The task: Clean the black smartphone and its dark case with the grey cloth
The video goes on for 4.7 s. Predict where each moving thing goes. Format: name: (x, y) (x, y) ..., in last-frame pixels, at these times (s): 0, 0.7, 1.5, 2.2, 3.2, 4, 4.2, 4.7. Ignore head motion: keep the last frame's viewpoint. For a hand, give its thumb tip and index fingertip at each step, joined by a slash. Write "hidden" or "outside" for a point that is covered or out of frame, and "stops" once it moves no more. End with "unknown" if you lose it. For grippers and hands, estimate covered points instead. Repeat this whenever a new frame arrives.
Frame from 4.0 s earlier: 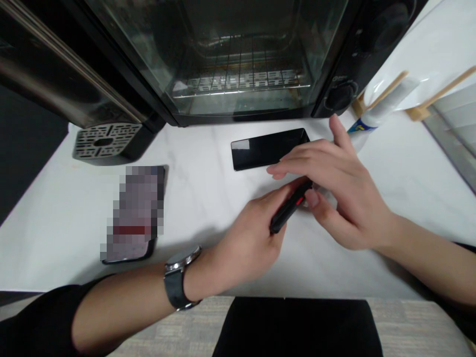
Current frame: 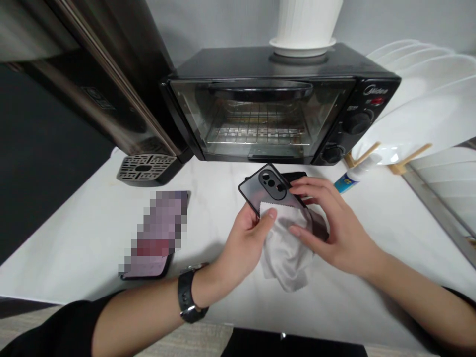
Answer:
dark translucent phone case: (280, 199) (306, 242) (288, 282) (287, 274) (286, 287) stops
grey cleaning cloth: (286, 243) (301, 238) (299, 240) (301, 226) (298, 221) (297, 219) (303, 224) (299, 221)
left hand: (283, 208)/(286, 204) (295, 217)/(298, 198) (272, 204)/(323, 232) (267, 203)/(323, 268) (272, 208)/(323, 273) (279, 210)/(325, 273) stops
right hand: (291, 225)/(289, 192) (304, 205)/(309, 223) (311, 203)/(314, 205) (297, 213)/(301, 230) (301, 217)/(291, 222) (300, 217)/(305, 228) (300, 216)/(318, 230) (300, 216)/(302, 223)

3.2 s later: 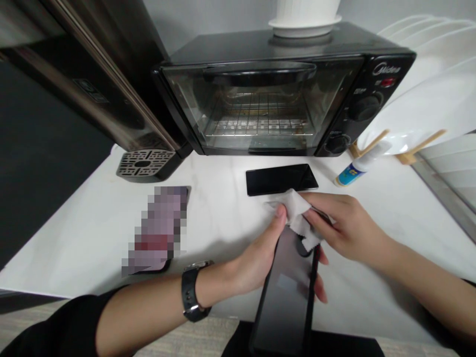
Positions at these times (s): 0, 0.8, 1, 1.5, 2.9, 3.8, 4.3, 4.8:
dark translucent phone case: (289, 281) (289, 286) (286, 282) (287, 284) (285, 272) (298, 261) (274, 242) (294, 234)
grey cleaning cloth: (300, 214) (300, 212) (306, 217) (302, 214) (300, 217) (300, 205) (303, 247) (314, 235)
left hand: (273, 201)/(327, 267) (281, 203)/(329, 266) (277, 202)/(327, 264) (277, 203)/(327, 264) (274, 196)/(321, 233) (292, 245)/(293, 206) (267, 202)/(263, 197) (285, 199)/(289, 182)
right hand: (303, 210)/(293, 216) (303, 210)/(308, 221) (303, 209)/(322, 223) (302, 209)/(304, 217) (301, 208)/(292, 210) (305, 197)/(305, 203) (291, 230)/(297, 236) (291, 212)/(284, 200)

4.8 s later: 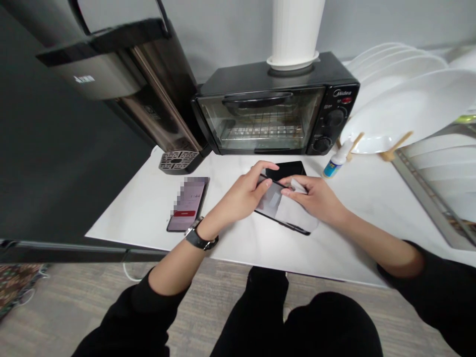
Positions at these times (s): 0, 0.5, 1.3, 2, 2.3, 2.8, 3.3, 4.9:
dark translucent phone case: (278, 204) (262, 197) (250, 210) (270, 210) stops
grey cleaning cloth: (296, 209) (284, 203) (274, 214) (312, 179) (308, 180) (341, 165) (324, 170) (266, 198)
black smartphone with barcode sticker on its grey back: (284, 171) (284, 171) (284, 171) (275, 174) (277, 172) (272, 175) (287, 197) (273, 183)
left hand: (273, 181)/(277, 170) (251, 175)/(252, 164) (236, 185)/(239, 181) (277, 186)/(272, 166) (281, 180)/(282, 164) (266, 161)/(286, 177) (276, 173)/(309, 185) (258, 169)/(289, 172)
right hand: (279, 192)/(277, 186) (280, 194)/(283, 195) (278, 199)/(296, 209) (333, 147)/(293, 178) (298, 175)/(296, 171) (344, 169)/(326, 168) (328, 160)/(327, 156) (279, 221)/(263, 201)

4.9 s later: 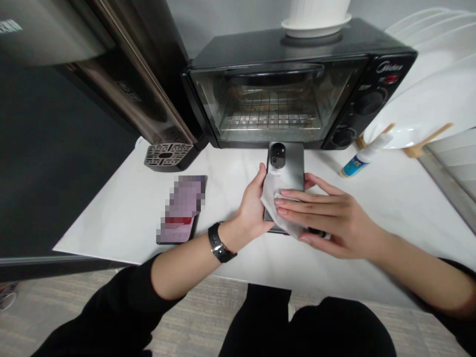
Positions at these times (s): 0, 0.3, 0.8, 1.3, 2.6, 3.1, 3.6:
grey cleaning cloth: (283, 204) (310, 157) (313, 171) (291, 191) (297, 185) (312, 164) (302, 185)
black smartphone with barcode sticker on its grey back: (285, 182) (298, 197) (297, 195) (295, 193) (298, 202) (297, 195) (291, 191)
left hand: (267, 166)/(307, 171) (280, 174)/(316, 179) unknown
right hand: (300, 232)/(280, 208) (304, 199)/(305, 157) (311, 199)/(297, 178) (294, 238)/(277, 202) (294, 230)/(288, 173) (304, 201)/(303, 159) (305, 213)/(291, 198)

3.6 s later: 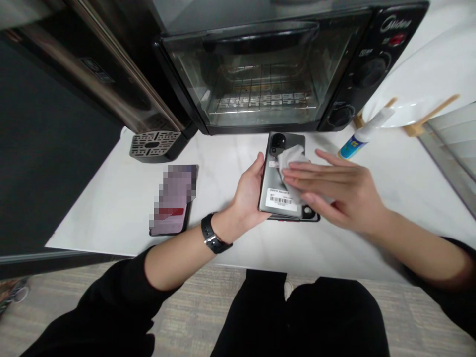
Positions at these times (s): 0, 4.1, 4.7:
grey cleaning cloth: (295, 170) (281, 181) (283, 174)
black smartphone with barcode sticker on its grey back: (283, 177) (289, 182) (288, 189)
left hand: (266, 155)/(299, 152) (263, 151)/(300, 156) (266, 155)/(301, 163)
right hand: (298, 199)/(284, 183) (281, 265)/(263, 190) (284, 256)/(267, 187)

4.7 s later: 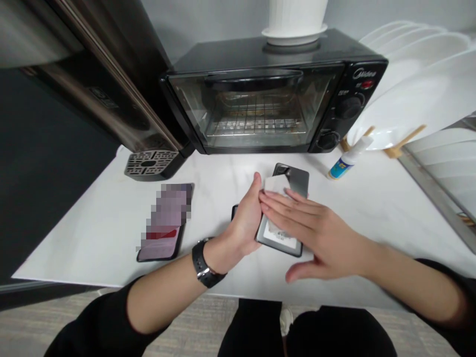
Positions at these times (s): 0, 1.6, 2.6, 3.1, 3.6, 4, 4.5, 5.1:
grey cleaning cloth: (277, 195) (280, 201) (307, 174) (305, 182) (278, 202) (300, 179) (271, 205) (278, 206)
black smartphone with barcode sticker on its grey back: (283, 209) (284, 207) (289, 211) (276, 195) (277, 196) (287, 209) (278, 196) (283, 202)
left hand: (261, 176)/(295, 183) (256, 167)/(291, 170) (264, 167)/(297, 170) (250, 161)/(283, 160) (251, 167)/(284, 166) (269, 171)/(301, 173) (252, 168)/(283, 166) (256, 169)/(287, 169)
right hand: (282, 283)/(263, 208) (286, 283)/(261, 222) (298, 210)/(287, 170) (295, 235)/(275, 197) (284, 284)/(259, 216) (288, 220)/(284, 168) (279, 274)/(255, 227) (281, 278)/(258, 215)

